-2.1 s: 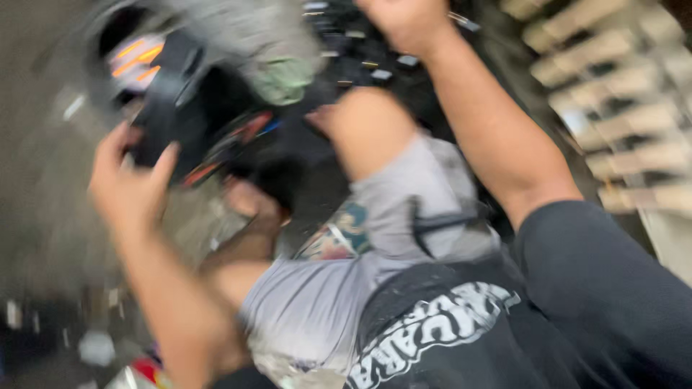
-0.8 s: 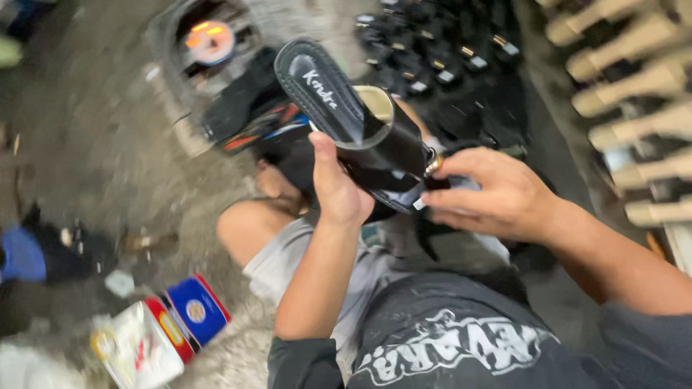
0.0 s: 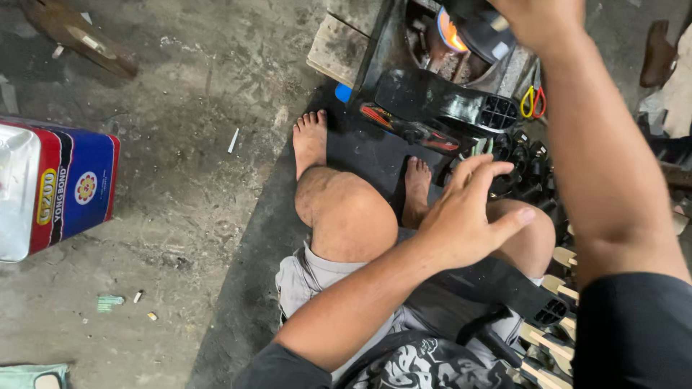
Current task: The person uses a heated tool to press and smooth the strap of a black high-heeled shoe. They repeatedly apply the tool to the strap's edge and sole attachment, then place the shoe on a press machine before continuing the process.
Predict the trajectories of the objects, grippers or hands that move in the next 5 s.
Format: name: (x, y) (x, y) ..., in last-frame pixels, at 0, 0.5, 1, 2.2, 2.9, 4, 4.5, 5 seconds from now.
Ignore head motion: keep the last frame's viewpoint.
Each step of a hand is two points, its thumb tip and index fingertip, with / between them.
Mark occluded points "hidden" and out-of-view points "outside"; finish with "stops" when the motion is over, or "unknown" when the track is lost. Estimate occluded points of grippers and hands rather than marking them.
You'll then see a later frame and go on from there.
black slide sandal with gold toe ring: (476, 24) (473, 34) hidden (465, 269) (503, 286) (544, 321) (531, 281) (522, 251)
black heeled outsole: (508, 286) (508, 286) (508, 286) (508, 266) (511, 327) (511, 318) (501, 309) (529, 280)
left hand: (526, 218)/(504, 164) (495, 188)/(471, 142) (476, 141)/(441, 87) (465, 240)/(466, 212) (475, 255)/(494, 237) (527, 303)/(513, 253) (501, 283)/(495, 247) (455, 310)/(447, 251)
right hand: (507, 6)/outside (485, 28)/(497, 23) unknown

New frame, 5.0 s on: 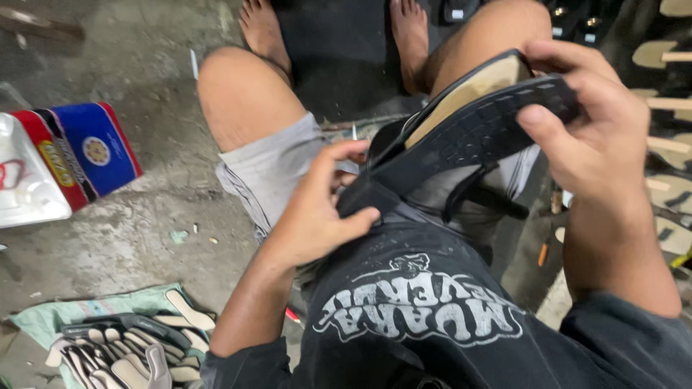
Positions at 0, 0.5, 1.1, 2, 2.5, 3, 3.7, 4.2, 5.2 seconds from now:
black slide sandal with gold toe ring: (454, 106) (437, 100) (413, 132) (406, 124) (364, 165) (418, 124) (376, 141) (394, 136) (376, 146)
black heeled outsole: (460, 146) (435, 153) (432, 150) (423, 153) (403, 131) (447, 114) (431, 130) (421, 139) (399, 156)
black T-shaped cobbler's hammer: (484, 200) (484, 200) (484, 200) (484, 200) (484, 200) (484, 200) (518, 210) (539, 216) (490, 238)
left hand: (378, 207)/(359, 139) (415, 178)/(405, 163) (422, 166)/(414, 121) (392, 137)/(396, 118) (309, 84)/(298, 72) (428, 139)/(416, 109) (456, 201)/(450, 172) (430, 223)/(431, 204) (435, 230)/(430, 216)
right hand: (524, 114)/(536, 91) (471, 112)/(487, 100) (476, 111)/(482, 104) (468, 121)/(472, 110) (482, 203)/(494, 117) (481, 130)/(505, 90) (476, 188)/(484, 155) (498, 206)/(506, 181) (463, 231)/(456, 221)

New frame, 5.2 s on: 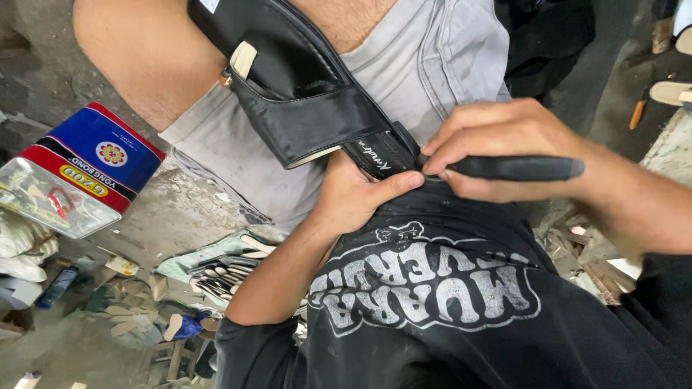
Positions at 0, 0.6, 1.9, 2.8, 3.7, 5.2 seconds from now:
black slide sandal with gold toe ring: (308, 92) (306, 90) (333, 103) (248, 264) (300, 263) (268, 262)
black heeled outsole: (351, 86) (345, 77) (379, 99) (222, 238) (275, 231) (231, 218)
black T-shaped cobbler's hammer: (503, 168) (489, 151) (481, 119) (632, 88) (389, 284) (410, 164)
left hand: (420, 177)/(413, 158) (410, 178)/(406, 156) (397, 176)/(405, 154) (226, 283)/(111, 220) (318, 252)/(266, 209) (235, 263)/(214, 185)
right hand: (454, 174)/(439, 165) (449, 174)/(431, 166) (440, 164)/(417, 162) (612, 37)/outside (332, 252)/(311, 251) (375, 188)/(364, 179)

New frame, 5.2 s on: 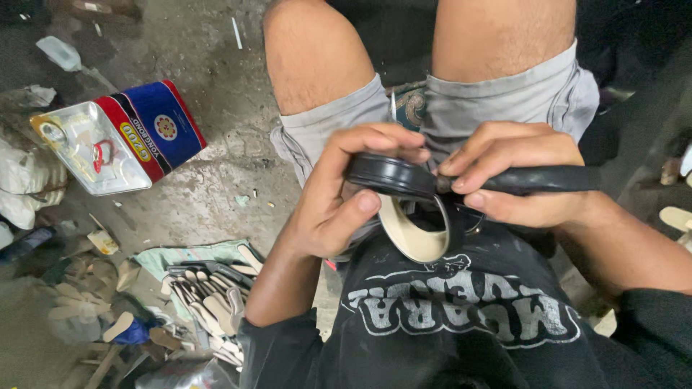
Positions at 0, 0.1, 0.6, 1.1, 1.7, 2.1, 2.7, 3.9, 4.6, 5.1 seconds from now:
black slide sandal with gold toe ring: (411, 214) (416, 231) (418, 269) (414, 269) (383, 240) (350, 122) (412, 102) (439, 143) (426, 131) (430, 133)
black heeled outsole: (395, 173) (404, 195) (422, 243) (420, 250) (384, 213) (326, 97) (430, 75) (459, 143) (450, 131) (455, 132)
black T-shaped cobbler's hammer: (519, 180) (531, 187) (568, 195) (568, 178) (567, 168) (591, 160) (533, 184) (544, 195) (551, 190) (552, 202)
left hand: (388, 206)/(385, 146) (395, 227)/(406, 164) (415, 263)/(434, 228) (412, 295)/(436, 224) (396, 231)/(401, 208) (246, 117)/(241, 82) (409, 206)/(366, 100) (449, 190)/(418, 86) (449, 197)/(392, 42) (455, 185)/(406, 55)
right hand: (470, 198)/(466, 187) (483, 206)/(479, 194) (518, 209)/(516, 199) (524, 190)/(524, 178) (516, 179)/(515, 165) (536, 144)/(545, 123) (463, 192)/(479, 139) (484, 199)/(486, 184) (494, 198)/(492, 180) (493, 193)/(495, 176)

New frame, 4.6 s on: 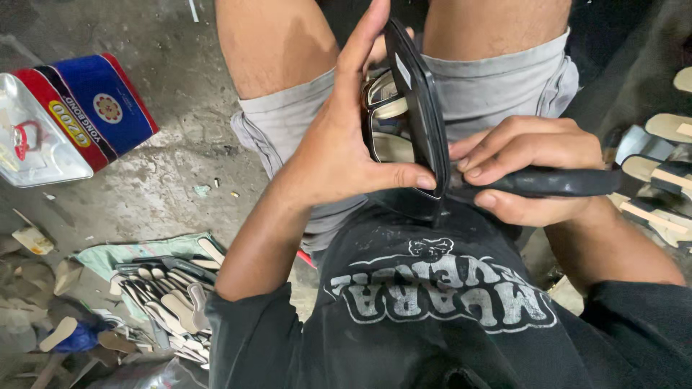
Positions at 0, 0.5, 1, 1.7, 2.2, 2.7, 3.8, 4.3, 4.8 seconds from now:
black slide sandal with gold toe ring: (409, 119) (413, 121) (415, 145) (418, 152) (438, 180) (405, 176) (404, 180) (408, 176) (412, 156)
black heeled outsole: (435, 119) (439, 120) (441, 145) (445, 156) (465, 184) (426, 178) (413, 175) (415, 167) (425, 152)
black T-shaped cobbler's hammer: (535, 182) (536, 193) (557, 210) (577, 221) (625, 218) (527, 200) (527, 217) (520, 203) (512, 221)
left hand: (433, 190)/(373, 18) (438, 177)/(388, 33) (435, 197)/(410, 76) (440, 201)/(426, 107) (460, 225)/(456, 139) (430, 224)/(445, 133) (435, 233)/(461, 197) (437, 235)/(451, 177) (432, 195)/(395, 121)
right hand: (477, 191)/(476, 172) (477, 185)/(479, 167) (477, 205)/(482, 193) (488, 212)/(494, 196) (507, 233)/(509, 212) (462, 214)/(459, 198) (473, 233)/(471, 219) (471, 231)/(463, 216) (456, 203)/(475, 180)

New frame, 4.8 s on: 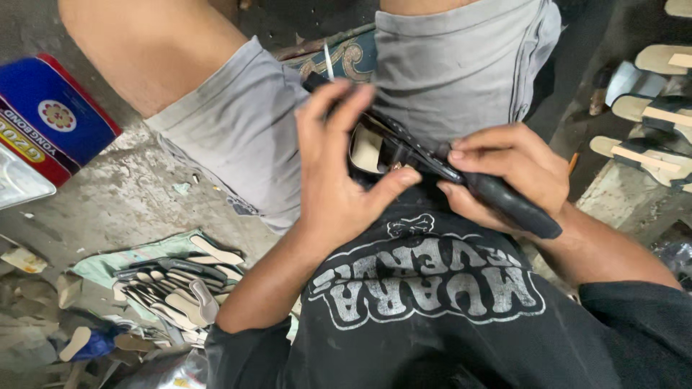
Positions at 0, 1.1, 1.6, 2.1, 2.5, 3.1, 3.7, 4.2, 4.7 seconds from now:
black slide sandal with gold toe ring: (387, 138) (389, 119) (400, 123) (395, 130) (387, 105) (408, 122) (409, 136) (405, 135) (415, 141)
black heeled outsole: (400, 132) (404, 114) (420, 118) (409, 119) (402, 95) (423, 117) (425, 130) (424, 129) (435, 131)
black T-shaped cobbler's hammer: (503, 200) (508, 193) (514, 186) (510, 160) (504, 132) (517, 152) (517, 151) (529, 143) (543, 119)
left hand: (414, 179)/(362, 100) (418, 190)/(383, 64) (423, 200)/(404, 94) (419, 198)/(412, 91) (419, 182)/(402, 60) (416, 128)/outside (415, 152)/(394, 14) (410, 138)/(401, 9) (409, 127)/(419, 4)
right hand: (441, 184)/(459, 158) (447, 197)/(449, 185) (458, 206)/(458, 192) (464, 183)/(457, 171) (457, 148)/(449, 138) (463, 174)/(459, 159) (455, 176)/(453, 160) (462, 168)/(458, 152) (464, 144)/(464, 125)

